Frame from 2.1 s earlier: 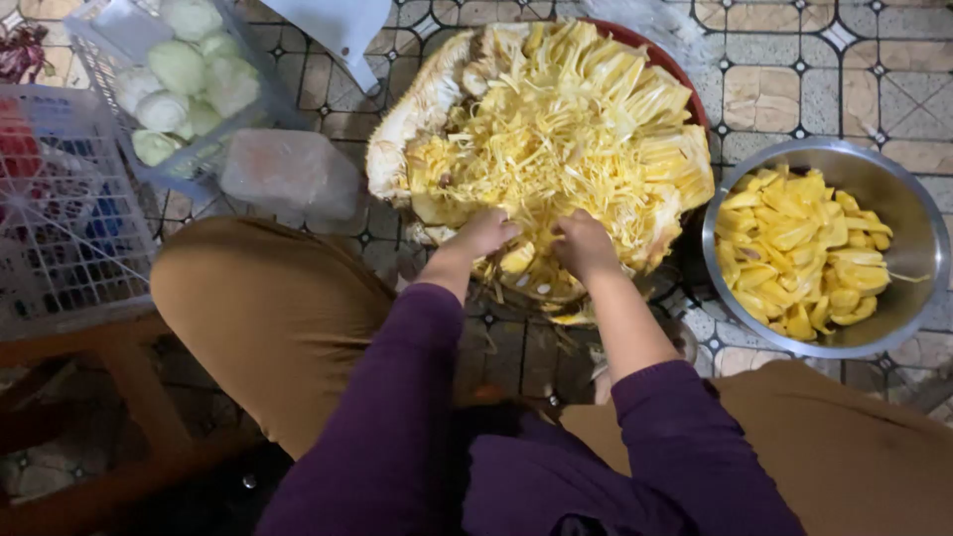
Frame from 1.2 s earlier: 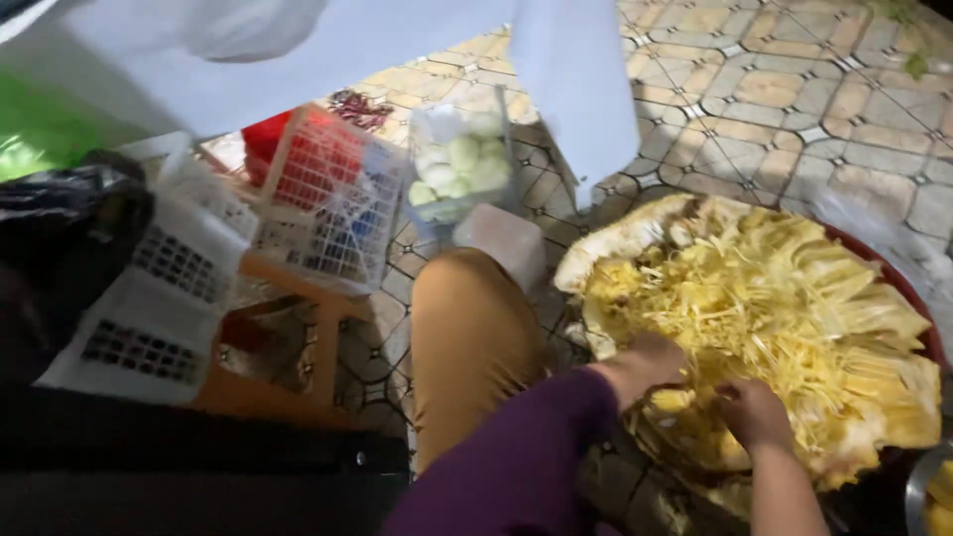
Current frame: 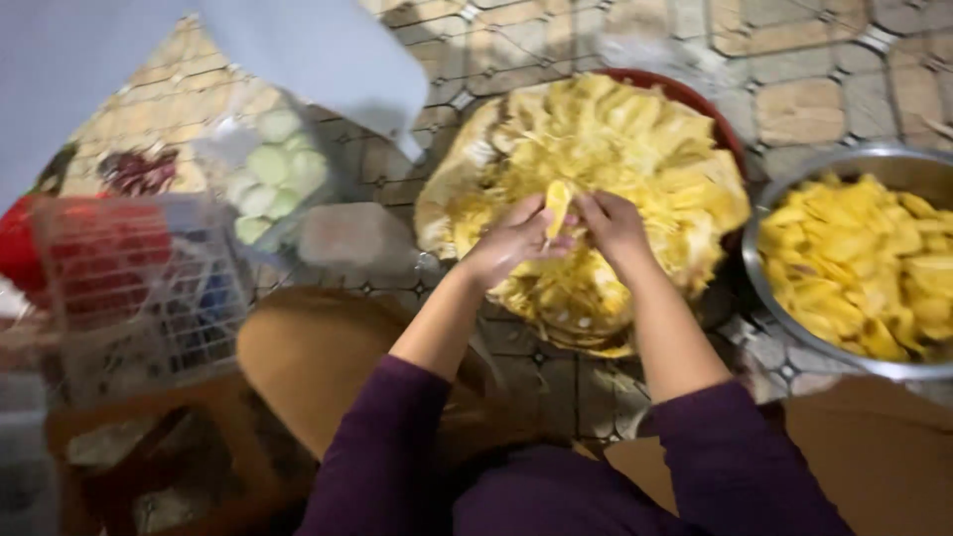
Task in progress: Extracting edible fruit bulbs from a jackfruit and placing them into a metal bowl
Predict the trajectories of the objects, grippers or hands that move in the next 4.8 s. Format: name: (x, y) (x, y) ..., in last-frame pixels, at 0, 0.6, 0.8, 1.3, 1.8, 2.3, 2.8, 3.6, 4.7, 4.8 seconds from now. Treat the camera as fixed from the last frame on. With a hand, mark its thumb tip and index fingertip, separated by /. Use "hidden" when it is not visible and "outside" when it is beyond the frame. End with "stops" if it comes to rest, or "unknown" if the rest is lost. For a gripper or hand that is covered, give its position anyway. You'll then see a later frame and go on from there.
small yellow jackfruit bulb: (557, 205) (556, 195) (572, 209) (709, 176) hidden hidden hidden hidden hidden hidden
yellow jackfruit bulb: hidden hidden hidden hidden hidden hidden (551, 287) (564, 280) (571, 213) (579, 213)
left hand: (553, 213)/(557, 199) (554, 196)/(560, 191) (561, 210)/(572, 207) (561, 217)/(561, 187) (568, 282)/(540, 274) (555, 284)/(541, 278) (555, 290)/(540, 274) (558, 292)/(539, 271) (580, 213)/(555, 191) (591, 226)/(575, 214)
right hand: (581, 205)/(579, 214) (612, 202)/(626, 205) (607, 193)/(600, 187) (699, 190)/(712, 158) (660, 211)/(667, 191) (569, 297)/(571, 292) (561, 315)/(568, 294) (565, 319)/(569, 299) (571, 235)/(582, 211) (577, 237)/(586, 211)

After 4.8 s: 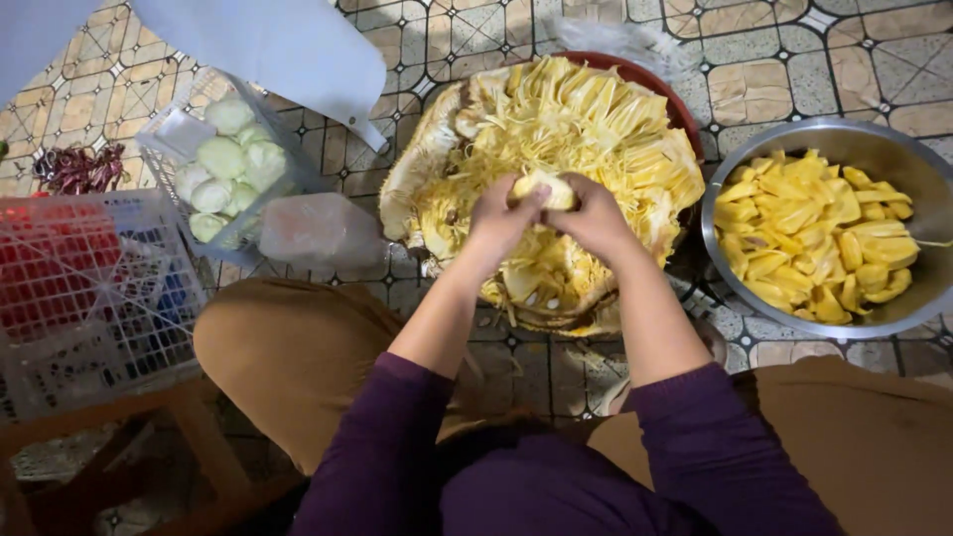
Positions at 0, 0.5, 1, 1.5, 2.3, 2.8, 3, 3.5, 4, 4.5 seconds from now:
yellow jackfruit bulb: (542, 191) (531, 224) (503, 238) (533, 207) (530, 185) (520, 185) (517, 195) (519, 202) (512, 198) (516, 191)
left hand: (553, 203)/(538, 192) (525, 206)/(516, 228) (500, 210)/(504, 216) (533, 220)/(529, 198) (531, 207)/(528, 183) (520, 187)/(528, 202) (516, 176)/(512, 193) (514, 173)/(507, 198) (515, 172)/(516, 193) (525, 203)/(517, 200)
right hand: (541, 214)/(550, 189) (530, 242)/(527, 218) (579, 226)/(571, 228) (549, 191)/(549, 204) (532, 195)/(542, 200) (525, 200)/(529, 208) (526, 198)/(523, 205) (512, 199)/(518, 182) (520, 202)/(516, 187) (515, 201)/(519, 190)

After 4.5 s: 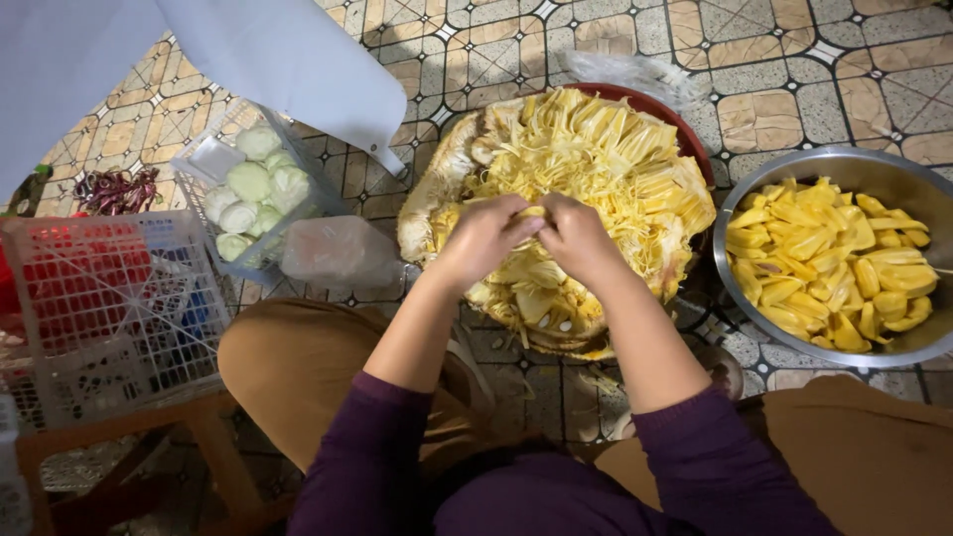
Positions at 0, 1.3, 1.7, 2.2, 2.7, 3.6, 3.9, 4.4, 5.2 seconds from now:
yellow jackfruit bulb: (530, 216) (493, 196) (535, 216) (530, 237) (530, 222) (524, 224) (522, 222) (505, 211) (573, 212)
left hand: (539, 227)/(531, 224) (473, 189)/(485, 186) (525, 206)/(533, 200) (520, 207)/(532, 218) (509, 197)/(531, 194) (512, 189)/(520, 210) (492, 181)/(533, 210) (491, 188)/(503, 200) (534, 203)/(537, 202)
right hand: (529, 225)/(533, 215) (565, 245)/(560, 221) (543, 209)/(544, 219) (587, 219)/(589, 189) (535, 212)/(530, 205) (535, 225)/(530, 216) (540, 216)/(533, 209) (549, 211)/(545, 212) (575, 219)/(568, 180)

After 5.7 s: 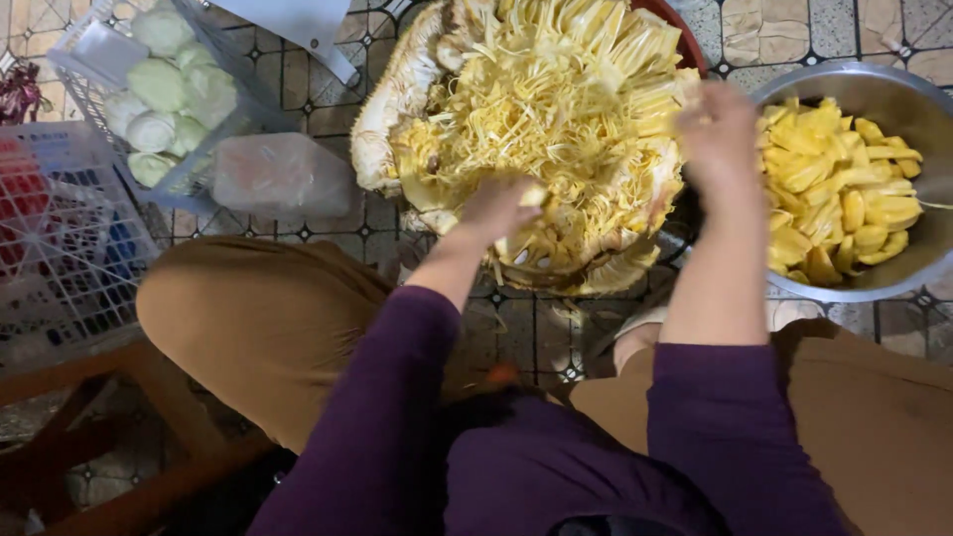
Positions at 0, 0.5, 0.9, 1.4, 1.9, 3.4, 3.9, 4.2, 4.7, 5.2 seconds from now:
plump yellow jackfruit bulb: (530, 197) (500, 185) (520, 151) (513, 149) (490, 126) (521, 151) (516, 154) (522, 150) (523, 155) (470, 119)
left hand: (537, 211)/(541, 192) (478, 148)/(488, 165) (515, 148)/(503, 143) (484, 120)/(528, 131) (475, 108)/(478, 103) (543, 184)/(523, 149) (539, 186)/(516, 146) (542, 181)/(524, 142) (545, 169)/(523, 128) (451, 114)/(457, 98)
right hand: (675, 116)/(691, 86) (534, 157)/(525, 143) (524, 176)/(524, 138) (530, 149)/(528, 119) (510, 147)/(516, 131) (544, 143)/(541, 135) (542, 149)/(542, 159) (554, 131)/(538, 135) (547, 136)/(540, 136) (600, 130)/(588, 129)

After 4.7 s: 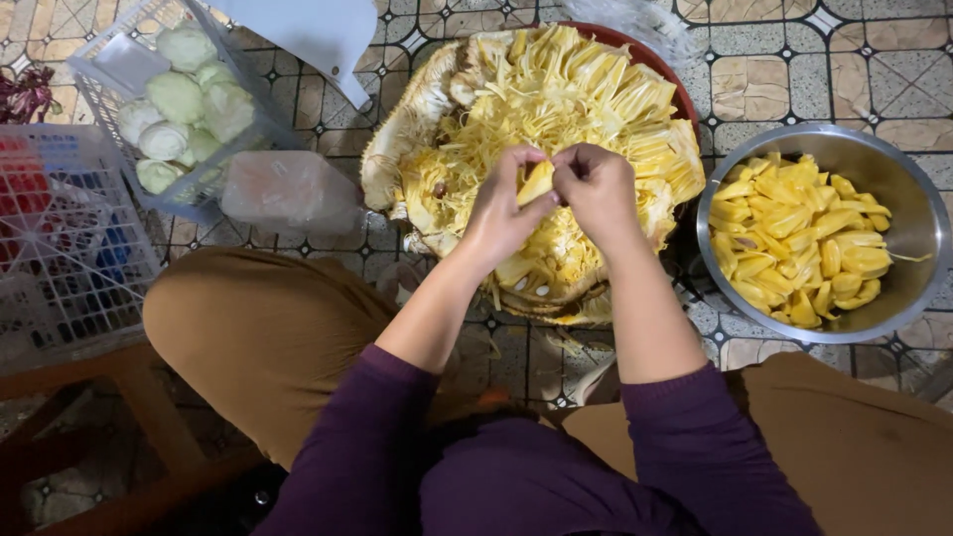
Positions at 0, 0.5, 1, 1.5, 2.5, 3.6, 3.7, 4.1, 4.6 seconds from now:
plump yellow jackfruit bulb: (536, 183) (491, 147) (532, 190) (523, 178) (527, 209) (532, 206) (530, 210) (495, 178) (551, 156)
yellow jackfruit bulb piece: hidden hidden hidden hidden (556, 174) (552, 175) (556, 180) (767, 171) hidden
left hand: (557, 198)/(539, 158) (475, 141)/(480, 127) (540, 178)/(525, 172) (524, 149)/(522, 162) (544, 193)/(545, 188) (556, 167)/(547, 183) (559, 170)/(552, 186) (505, 153)/(517, 160) (542, 152)/(547, 144)
right hand: (559, 167)/(553, 167) (606, 166)/(594, 165) (546, 186)/(541, 166) (542, 177)/(539, 170) (578, 150)/(578, 157) (545, 191)/(541, 169) (545, 202)/(537, 185) (712, 178)/(722, 164) (547, 176)/(551, 136)

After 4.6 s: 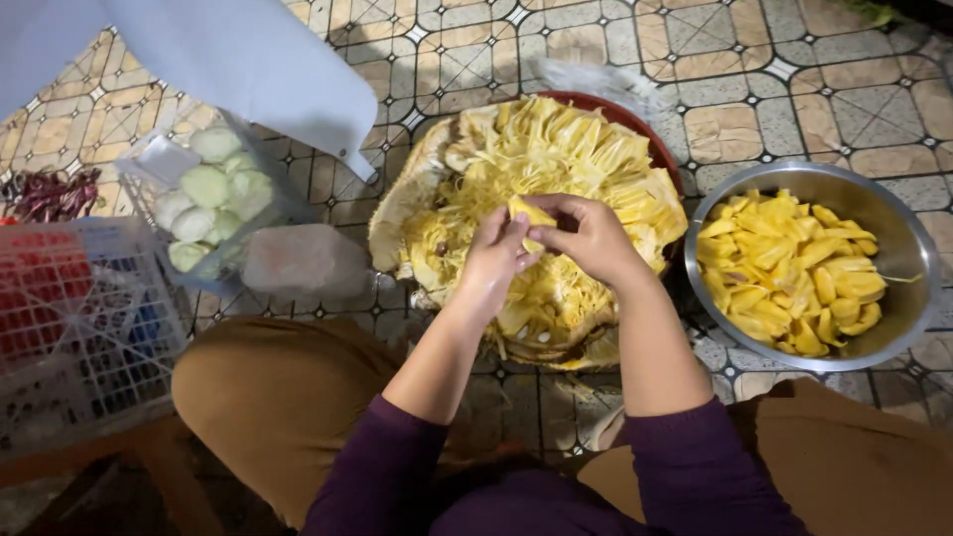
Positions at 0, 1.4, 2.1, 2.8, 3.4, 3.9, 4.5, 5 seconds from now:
plump yellow jackfruit bulb: (530, 217) (539, 217) (540, 204) (559, 219) (550, 226) (569, 227) (590, 212) (585, 217)
left hand: (521, 214)/(526, 206) (532, 241)/(529, 207) (530, 234)/(529, 234) (530, 226)/(526, 222) (529, 229)/(529, 228) (500, 204)/(512, 208) (570, 246)/(561, 229) (551, 241)/(556, 234)
right hand: (527, 235)/(528, 200) (552, 220)/(552, 204) (548, 214)/(554, 197) (544, 217)/(548, 201) (537, 255)/(527, 218) (570, 243)/(554, 212) (602, 229)/(592, 184) (594, 233)/(582, 189)

